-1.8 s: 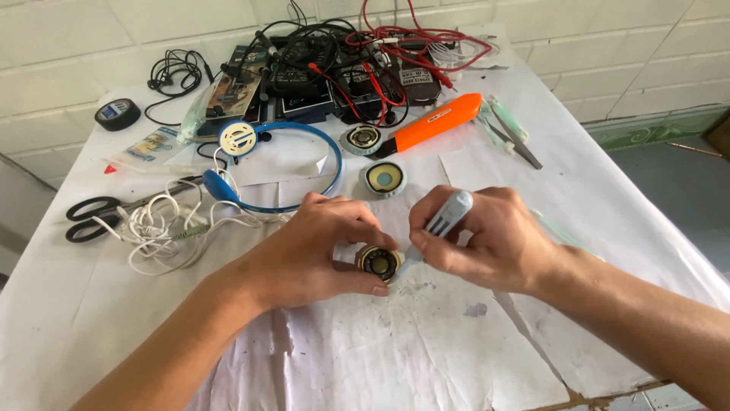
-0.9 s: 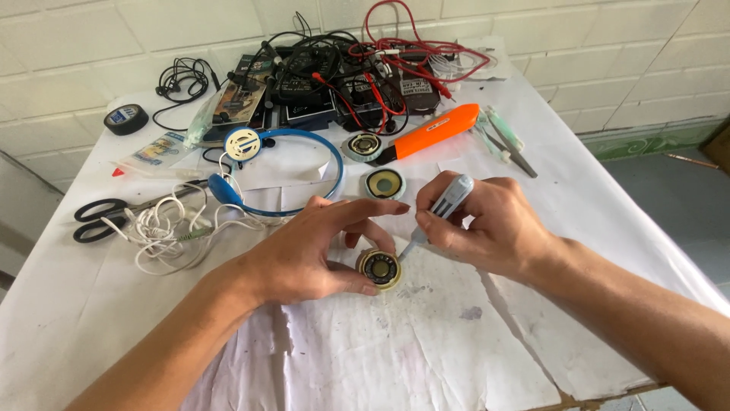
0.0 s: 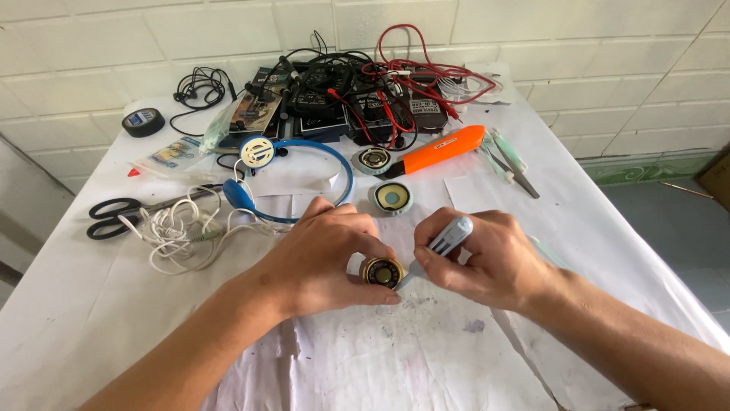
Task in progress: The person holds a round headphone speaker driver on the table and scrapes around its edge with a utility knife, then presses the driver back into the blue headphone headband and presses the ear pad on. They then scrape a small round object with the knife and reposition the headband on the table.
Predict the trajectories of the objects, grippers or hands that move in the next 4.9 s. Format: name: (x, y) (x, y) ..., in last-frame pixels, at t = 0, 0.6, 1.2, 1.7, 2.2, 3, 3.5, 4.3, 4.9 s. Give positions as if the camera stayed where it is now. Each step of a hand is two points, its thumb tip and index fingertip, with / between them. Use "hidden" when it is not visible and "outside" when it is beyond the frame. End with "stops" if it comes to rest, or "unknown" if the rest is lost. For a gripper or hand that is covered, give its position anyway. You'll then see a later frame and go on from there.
light blue-grey utility knife: (439, 245) (446, 230) (446, 231) (445, 232) (450, 239) (448, 241) (442, 244) (445, 269) (458, 252)
round black and gold speaker driver: (382, 274) (383, 275) (383, 276) (383, 277) (387, 283) (386, 288) (389, 286) stops
left hand: (395, 302)/(395, 278) (395, 305)/(397, 274) (391, 307)/(399, 271) (391, 308)/(397, 277) (384, 311)/(408, 202) (384, 317)/(406, 187) (386, 315)/(408, 186) (391, 312)/(409, 183) (394, 317)/(414, 185)
right hand: (422, 252)/(421, 248) (430, 238)/(431, 234) (432, 240)/(431, 237) (431, 243)/(430, 239) (433, 246)/(432, 244) (430, 244)/(429, 245) (413, 258)/(431, 245) (412, 277)/(415, 276) (432, 254)/(437, 267)

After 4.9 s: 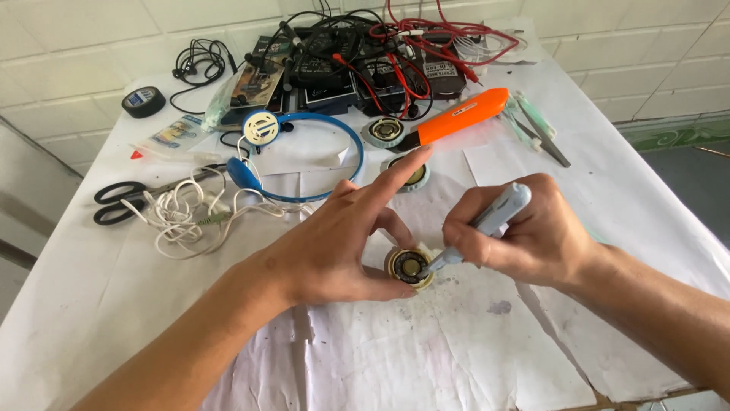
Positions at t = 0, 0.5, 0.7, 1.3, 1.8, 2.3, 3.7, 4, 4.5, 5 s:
light blue-grey utility knife: (481, 227) (479, 234) (463, 244) (488, 242) (478, 244) (485, 247) (435, 199) (436, 193) (431, 184) (426, 180)
round black and gold speaker driver: (411, 267) (412, 267) (410, 267) (409, 268) (409, 270) (410, 272) (386, 221) stops
left hand: (413, 298)/(432, 155) (416, 305)/(433, 154) (415, 299)/(431, 149) (414, 296)/(423, 267) (413, 299)/(419, 265) (414, 301)/(416, 269) (392, 244)/(383, 219) (396, 245)/(387, 218) (392, 244)/(383, 212) (397, 245)/(384, 209)
right hand: (452, 231)/(459, 244) (444, 236)/(450, 237) (428, 262)/(428, 250) (452, 243)/(462, 254) (437, 248)/(445, 249) (444, 241)/(455, 247) (422, 216)/(420, 205) (422, 206)/(422, 199) (422, 188)/(424, 183) (416, 192)/(415, 180)

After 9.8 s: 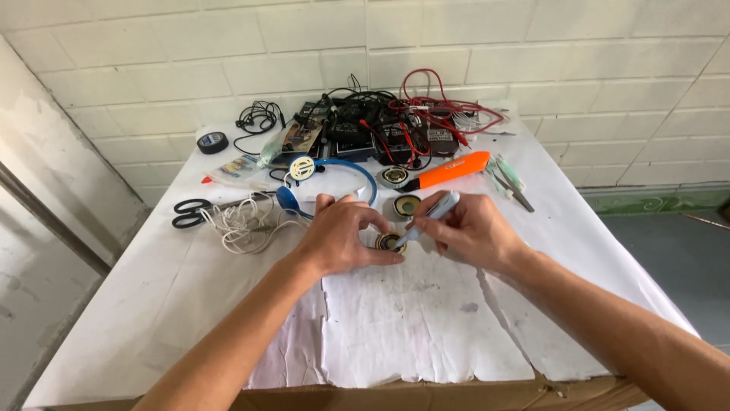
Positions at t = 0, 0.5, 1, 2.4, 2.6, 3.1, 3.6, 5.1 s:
light blue-grey utility knife: (427, 220) (433, 211) (440, 214) (426, 220) (433, 213) (438, 210) (434, 219) (428, 222)

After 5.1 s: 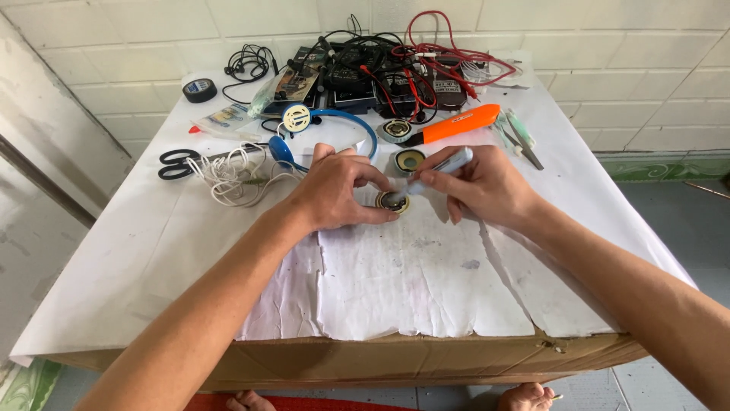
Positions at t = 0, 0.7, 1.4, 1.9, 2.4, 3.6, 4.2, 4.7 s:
light blue-grey utility knife: (433, 175) (445, 165) (439, 171) (441, 170) (431, 177) (436, 173) (447, 172) (448, 168)
right hand: (426, 184)/(418, 180) (432, 171)/(426, 166) (432, 178)/(423, 171) (432, 178)/(423, 173) (427, 185)/(417, 182) (432, 181)/(424, 177) (434, 173)/(426, 175) (438, 169)/(429, 173)

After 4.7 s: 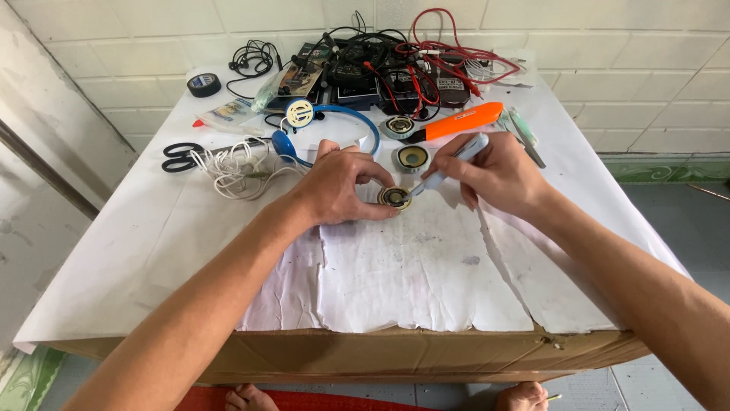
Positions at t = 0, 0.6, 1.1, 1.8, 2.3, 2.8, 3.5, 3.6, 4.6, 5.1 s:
light blue-grey utility knife: (451, 163) (439, 165) (449, 166) (438, 156) (430, 168) (437, 158) (454, 150) (449, 154) (423, 154) (439, 154)
right hand: (440, 164)/(431, 168) (431, 170)/(423, 168) (440, 164)/(432, 163) (439, 156)/(445, 154) (428, 164)/(428, 169) (431, 159)/(432, 159) (449, 142)/(450, 152) (444, 147)/(446, 155) (408, 148)/(425, 163) (429, 143)/(440, 161)

